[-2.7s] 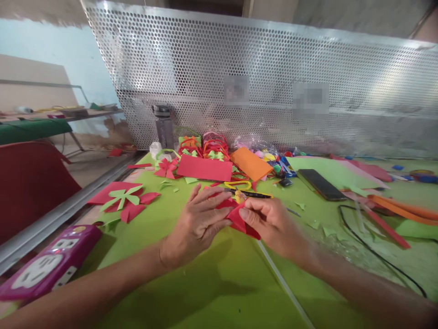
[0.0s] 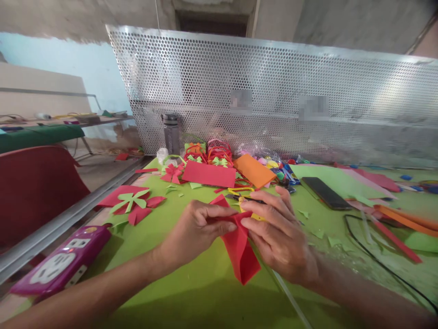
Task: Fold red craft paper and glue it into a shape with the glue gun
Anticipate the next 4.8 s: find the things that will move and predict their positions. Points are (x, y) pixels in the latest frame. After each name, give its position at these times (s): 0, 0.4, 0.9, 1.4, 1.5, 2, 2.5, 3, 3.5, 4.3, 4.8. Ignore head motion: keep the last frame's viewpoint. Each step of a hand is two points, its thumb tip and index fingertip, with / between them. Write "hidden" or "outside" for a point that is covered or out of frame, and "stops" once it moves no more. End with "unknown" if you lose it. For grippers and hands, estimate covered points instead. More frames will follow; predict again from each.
folded red craft paper: (237, 239) (236, 240) (238, 241) (235, 236) (236, 238) (242, 244) (245, 250) (247, 248) (234, 223) (226, 206) (225, 207)
left hand: (238, 227)/(245, 218) (238, 227)/(243, 219) (237, 223)/(240, 223) (232, 218)/(240, 221) (234, 221)/(241, 224) (237, 223)/(245, 228) (241, 227)/(247, 236) (234, 225)/(243, 221) (233, 226)/(251, 224) (240, 230)/(250, 231) (238, 230)/(249, 233)
right hand: (251, 222)/(242, 226) (250, 224)/(241, 226) (249, 226)/(243, 229) (242, 231)/(242, 206) (242, 229)/(241, 216) (244, 226)/(246, 226) (247, 226)/(248, 232) (251, 216)/(253, 224) (244, 225)/(245, 229) (246, 226)/(245, 229) (249, 228)/(244, 230)

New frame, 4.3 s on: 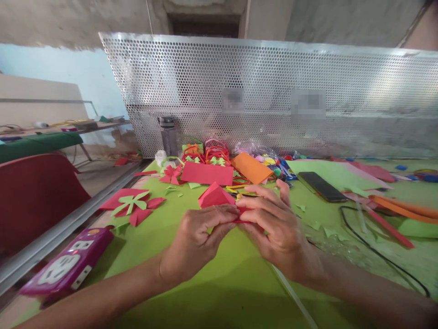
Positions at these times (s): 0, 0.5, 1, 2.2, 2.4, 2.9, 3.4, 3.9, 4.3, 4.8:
folded red craft paper: (222, 202) (220, 203) (220, 198) (231, 218) (234, 217) (234, 214) (232, 218) (219, 214) (214, 205) (203, 192)
left hand: (235, 223)/(245, 224) (234, 224)/(244, 226) (225, 214)/(233, 214) (228, 215)/(237, 212) (228, 214)/(239, 211) (226, 210)/(236, 203) (224, 218)/(234, 209) (222, 225)/(226, 211) (218, 220)/(221, 206) (205, 203)/(211, 193)
right hand: (242, 220)/(240, 223) (244, 221)/(239, 224) (249, 214)/(242, 219) (244, 215)/(243, 220) (245, 213)/(242, 215) (247, 205)/(241, 208) (234, 221)/(236, 199) (234, 222)/(230, 204) (240, 207)/(239, 192) (259, 208)/(262, 204)

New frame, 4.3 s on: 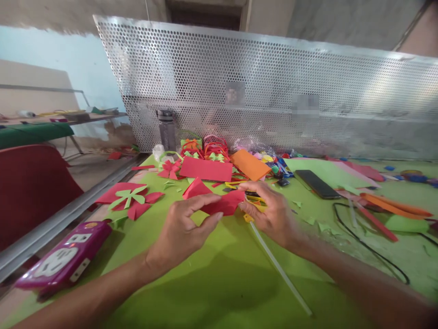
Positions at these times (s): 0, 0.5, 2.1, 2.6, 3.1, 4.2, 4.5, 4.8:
folded red craft paper: (216, 199) (205, 186) (212, 195) (204, 190) (202, 186) (208, 192) stops
yellow hot glue gun: (252, 209) (252, 209) (254, 201) (247, 209) (243, 216) (239, 221) stops
left hand: (220, 214)/(223, 200) (208, 197)/(213, 187) (216, 202)/(212, 187) (204, 191)/(205, 182) (200, 188)/(202, 179) (203, 193)/(207, 187) stops
right hand: (241, 201)/(240, 187) (258, 204)/(260, 200) (241, 221)/(245, 220) (236, 227)/(242, 226) (235, 231)/(243, 230) (231, 233)/(244, 234) (232, 233)/(245, 234) (234, 230)/(244, 232)

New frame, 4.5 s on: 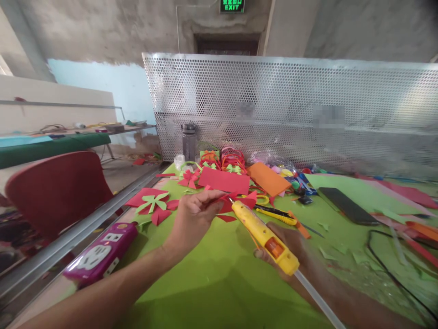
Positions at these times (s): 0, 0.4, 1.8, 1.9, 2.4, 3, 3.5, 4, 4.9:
folded red craft paper: (230, 203) (230, 201) (230, 205) (230, 210) (226, 203) (234, 215) (241, 224) (243, 222) (241, 225)
yellow hot glue gun: (264, 238) (264, 235) (254, 250) (251, 254) (324, 184) (257, 212) (261, 220) (259, 218) (252, 213)
left hand: (225, 204)/(228, 197) (224, 204)/(227, 197) (221, 208)/(230, 204) (222, 218)/(236, 213) (221, 202)/(220, 187) (224, 206)/(227, 199) (230, 215)/(234, 208) (230, 214)/(234, 209) (247, 238)/(257, 239)
right hand: (253, 250)/(267, 253) (255, 247)/(267, 251) (252, 261)/(260, 264) (253, 268)/(260, 268) (295, 198)/(294, 212) (269, 227)/(266, 216) (263, 233)/(264, 221) unknown

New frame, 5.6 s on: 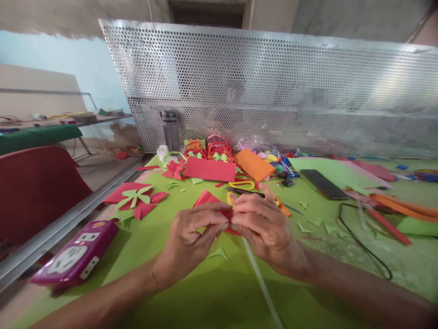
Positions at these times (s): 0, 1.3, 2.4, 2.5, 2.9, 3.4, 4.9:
folded red craft paper: (219, 210) (227, 224) (218, 183) (218, 185) (216, 212) (190, 257) (204, 261)
yellow hot glue gun: (232, 198) (232, 198) (232, 198) (232, 198) (232, 198) (238, 206) (253, 192)
left hand: (226, 223)/(234, 229) (218, 220)/(226, 227) (196, 186)/(193, 184) (200, 188)/(196, 186) (195, 204)/(193, 203) (169, 199)/(185, 208) (192, 210)/(203, 220)
right hand: (235, 222)/(231, 229) (237, 223)/(227, 223) (253, 196)/(251, 179) (252, 196)/(250, 181) (249, 199)/(243, 192) (235, 214)/(236, 203) (274, 199)/(259, 192)

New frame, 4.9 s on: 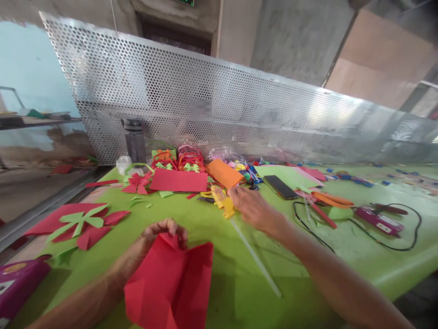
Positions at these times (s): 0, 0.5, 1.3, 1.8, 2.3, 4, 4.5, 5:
folded red craft paper: (171, 283) (171, 284) (190, 251) (195, 229) (194, 234) (181, 253) (173, 257) hidden
yellow hot glue gun: (223, 201) (241, 203) (246, 206) (246, 206) (246, 206) hidden hidden (220, 241)
left hand: (157, 227)/(171, 237) (166, 229)/(174, 238) (172, 213)/(189, 216) (180, 228)/(179, 229) (179, 227)/(188, 234) (165, 219)/(166, 237) (162, 219)/(165, 234) unknown
right hand: (241, 206)/(228, 201) (248, 203)/(237, 198) (203, 230)/(210, 234) (208, 218)/(213, 225) (205, 226)/(208, 230) unknown

